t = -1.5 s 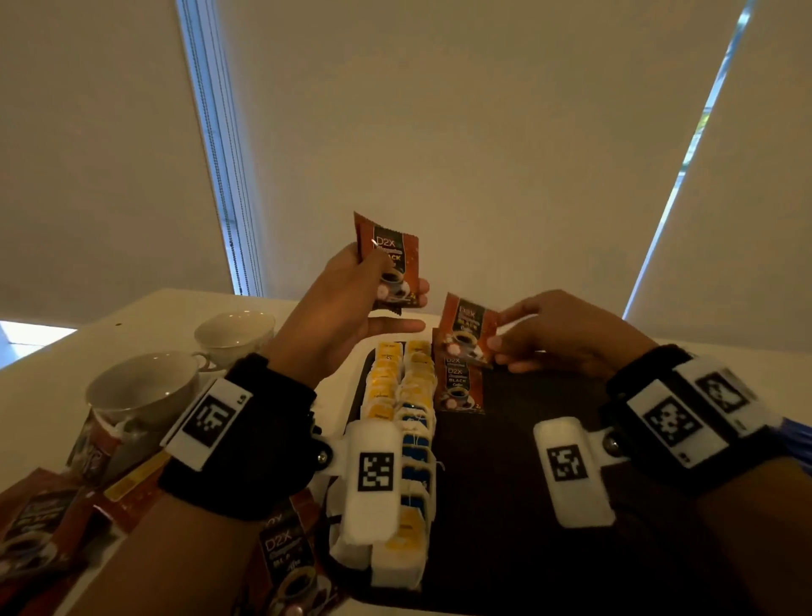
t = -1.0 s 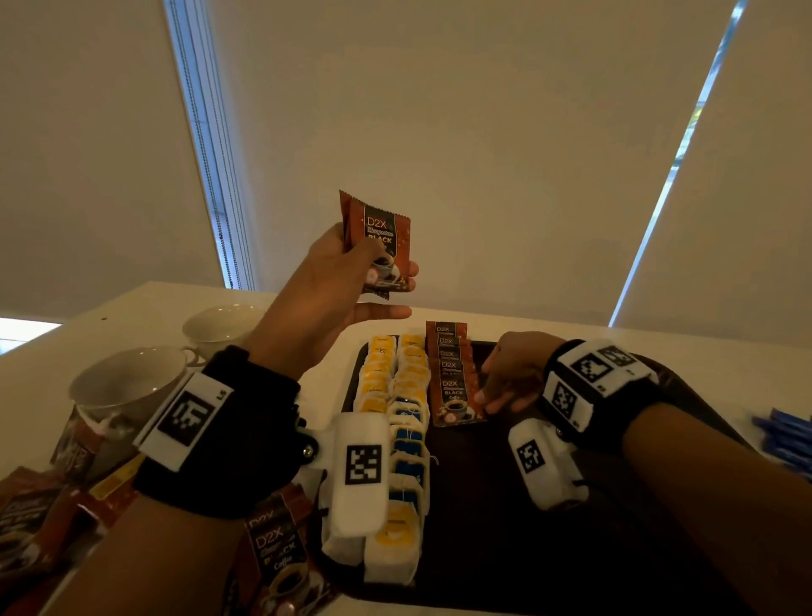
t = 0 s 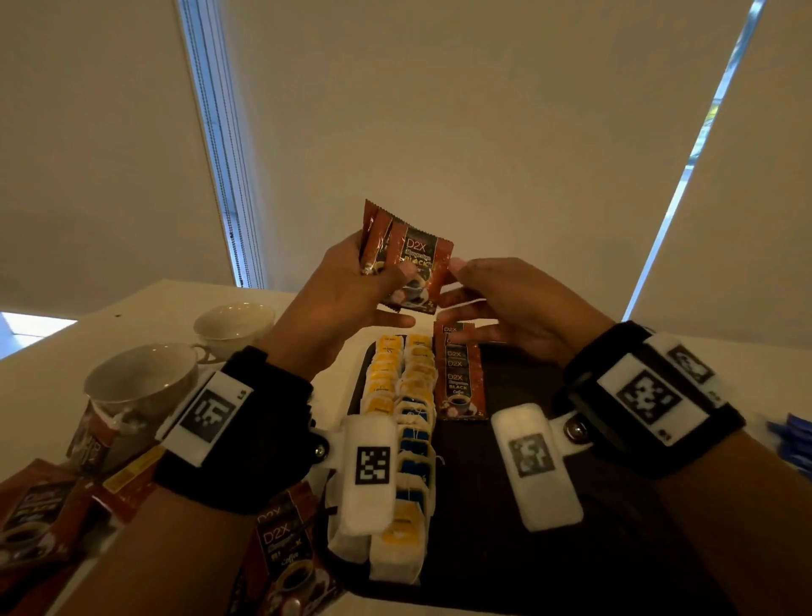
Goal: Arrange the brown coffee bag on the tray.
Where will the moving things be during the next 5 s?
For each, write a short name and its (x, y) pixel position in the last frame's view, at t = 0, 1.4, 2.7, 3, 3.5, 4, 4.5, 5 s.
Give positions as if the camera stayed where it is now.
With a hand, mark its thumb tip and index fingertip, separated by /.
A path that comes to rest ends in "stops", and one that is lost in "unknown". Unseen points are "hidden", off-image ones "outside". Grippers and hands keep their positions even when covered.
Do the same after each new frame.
brown coffee sachet: (417, 268) (464, 416) (463, 420) (463, 420) hidden hidden hidden hidden
brown coffee sachet: hidden (393, 263) (447, 286) (463, 365) (469, 423) (463, 428) (462, 426) (465, 432)
brown coffee sachet: hidden hidden (414, 244) (410, 270) (417, 273) (419, 276) (424, 283) (437, 311)
left hand: (416, 261)/(407, 235) (393, 250)/(414, 246) (428, 261)/(445, 274) (408, 264)/(423, 260) (415, 268)/(414, 251) (418, 272)/(417, 253) (424, 279)/(421, 257) (442, 311)/(445, 294)
right hand: (450, 262)/(434, 284) (490, 413)/(491, 404) (470, 304)/(464, 307) (490, 368)/(488, 368) (499, 421)/(498, 422) (496, 428)/(497, 431) (481, 412)/(494, 417) (457, 334)/(456, 331)

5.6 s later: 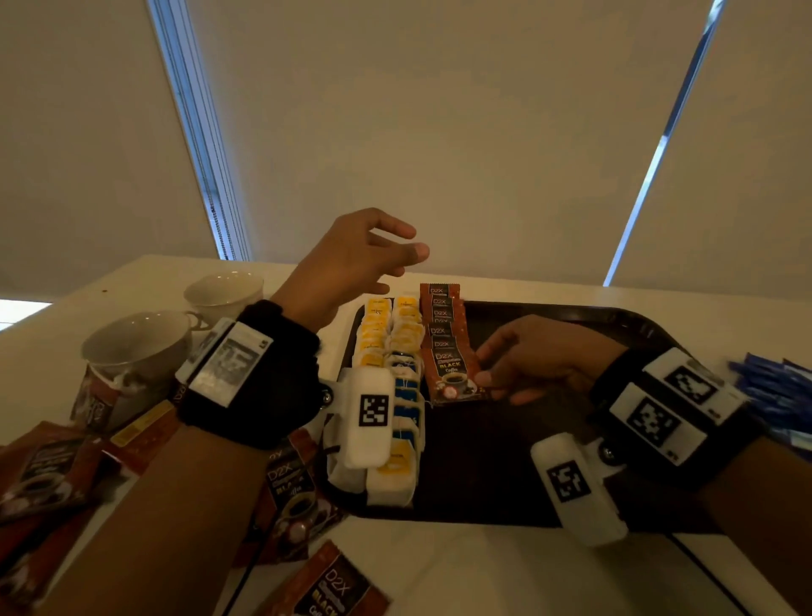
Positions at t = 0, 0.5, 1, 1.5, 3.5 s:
brown coffee sachet: (453, 375) (460, 403) (458, 407) (453, 396) (452, 394)
right hand: (481, 379)/(475, 362) (495, 389)/(491, 387) (484, 395)/(473, 380) (486, 390)/(479, 387) unknown

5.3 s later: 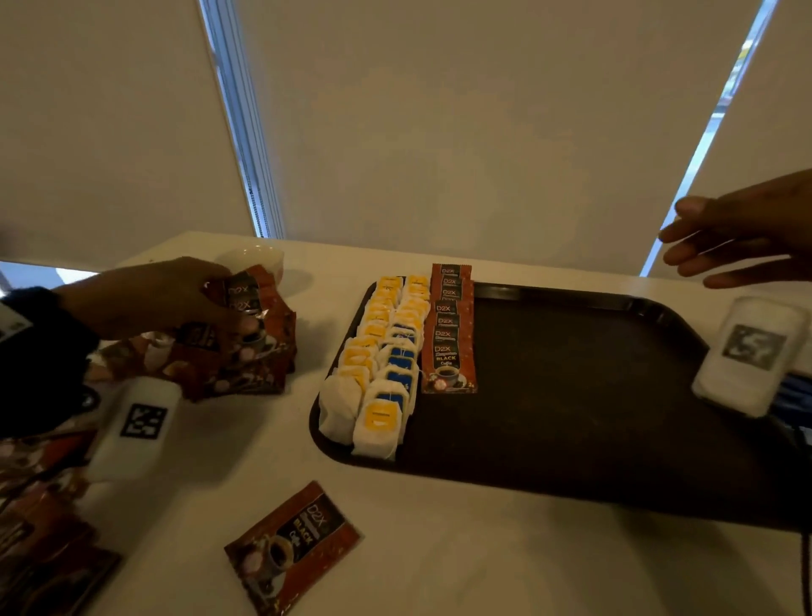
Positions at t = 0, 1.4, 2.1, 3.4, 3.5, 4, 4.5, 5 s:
stack of brown coffee sachets: (244, 324) (394, 217) (391, 221) (386, 223) (387, 224) (394, 231) (390, 221) (389, 230)
brown coffee sachet: hidden (411, 219) (429, 243) (445, 379) (445, 380) (444, 381) (444, 381) hidden
brown coffee sachet: hidden hidden hidden (392, 217) (393, 217) (400, 237) (420, 249) (447, 400)
left hand: (236, 321)/(233, 301) (420, 192)/(435, 199) (414, 195)/(426, 195) (408, 196)/(419, 196) (408, 196)/(419, 195) (418, 226)/(425, 215) (424, 214)/(429, 222) (409, 209)/(415, 216)
right hand: (708, 209)/(650, 237) (419, 227)/(410, 218) (452, 241)/(461, 243) (467, 379)/(480, 382) (467, 376)/(482, 378) (449, 270)/(453, 291) (444, 261)/(448, 268) (478, 395)/(480, 397)

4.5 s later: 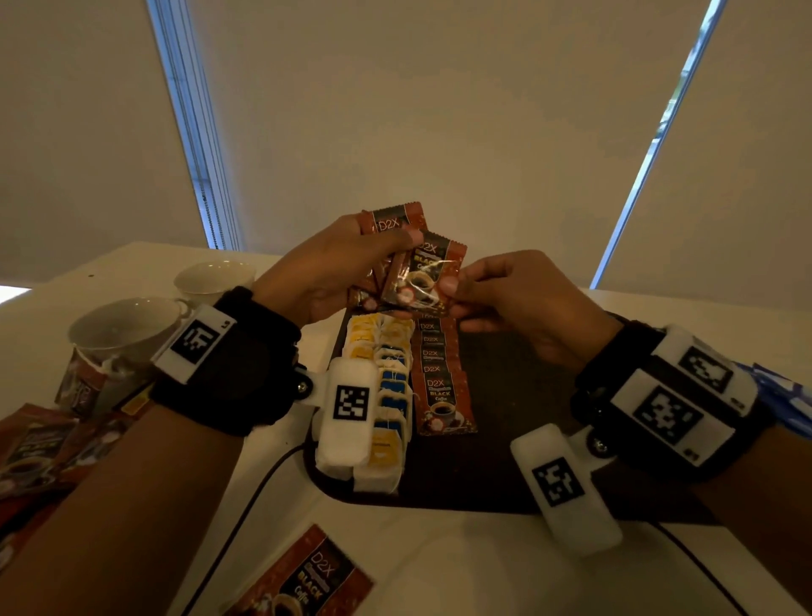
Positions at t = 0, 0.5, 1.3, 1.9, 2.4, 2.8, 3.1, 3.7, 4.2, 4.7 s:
stack of brown coffee sachets: (386, 241) (384, 249) (385, 252) (386, 276) (385, 279) (383, 281) (383, 282) (393, 288) (381, 316) (379, 329)
brown coffee sachet: (424, 272) (449, 424) (444, 421) (446, 422) (446, 422) hidden hidden hidden hidden hidden
brown coffee sachet: hidden (392, 236) (394, 242) (406, 263) (452, 360) (450, 444) stops
brown coffee sachet: hidden hidden hidden hidden hidden hidden hidden hidden (426, 307) (442, 363)
left hand: (421, 234)/(426, 243) (404, 229)/(410, 236) (407, 236)/(417, 240) (422, 255)/(429, 249) (436, 265)/(437, 266) (433, 264)/(433, 264) (430, 267)/(434, 265) (423, 258)/(433, 254) (435, 300)/(444, 295) (454, 308)/(453, 302)
right hand: (442, 282)/(445, 289) (475, 415)/(477, 417) (465, 413)/(481, 412) (442, 274)/(443, 288) (477, 358)/(476, 353) (472, 428)/(476, 424) (472, 433)/(472, 404) (457, 412)/(474, 418) (450, 280)/(457, 273) (470, 366)/(468, 364)

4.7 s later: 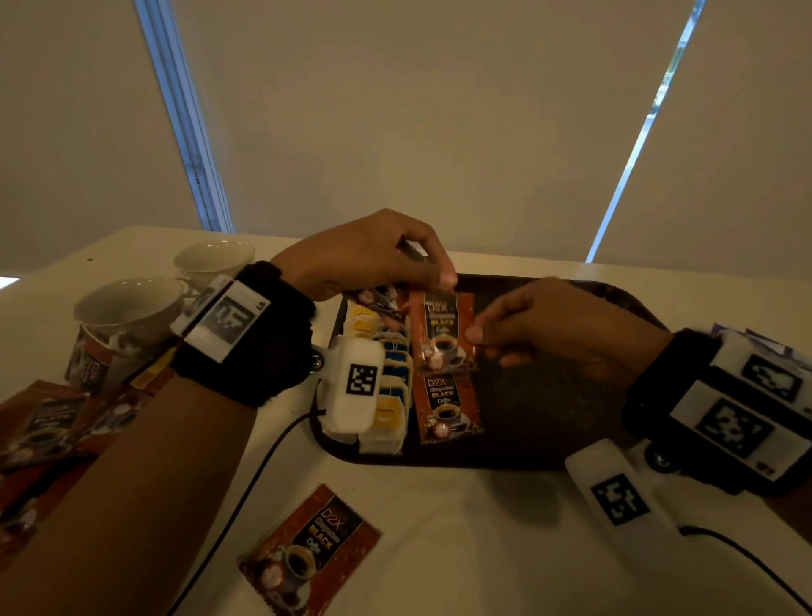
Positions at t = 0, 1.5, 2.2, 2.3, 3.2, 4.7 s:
brown coffee sachet: (443, 331) (445, 414) stops
brown coffee sachet: hidden (407, 259) (456, 219) (464, 209) (473, 273) (471, 273)
left hand: (454, 277)/(453, 272) (425, 269)/(444, 219) (459, 260)/(459, 242) (462, 246)/(458, 240) (347, 144)/(341, 128) unknown
right hand: (470, 333)/(468, 333) (458, 263)/(460, 264) (462, 254)/(457, 254) (476, 236)/(471, 239) (491, 284)/(498, 281) (614, 210)/(555, 204)

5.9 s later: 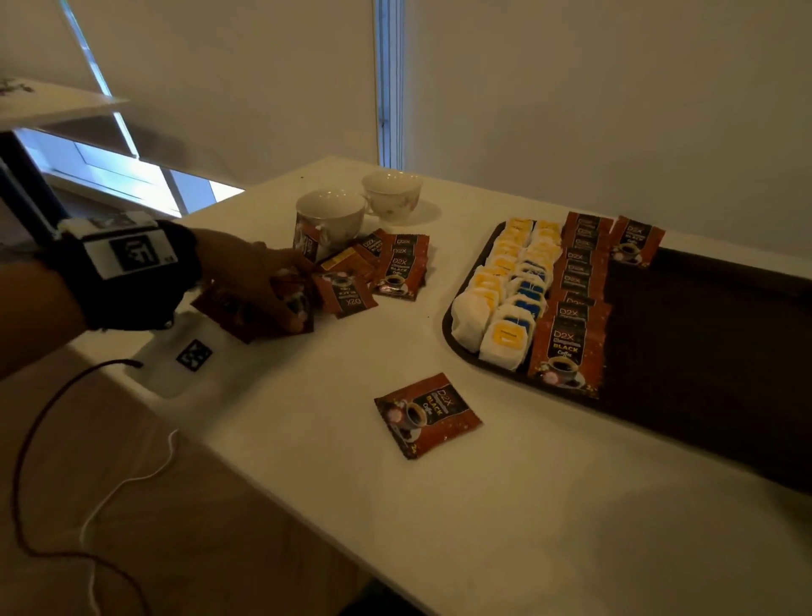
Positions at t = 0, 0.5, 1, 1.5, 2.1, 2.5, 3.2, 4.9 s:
bunch of brown coffee sachets: hidden hidden (337, 224) (454, 138) (531, 149) (511, 153) (501, 128) (452, 156)
brown coffee sachet: hidden hidden hidden hidden (583, 164) (563, 172) (640, 209) (629, 252)

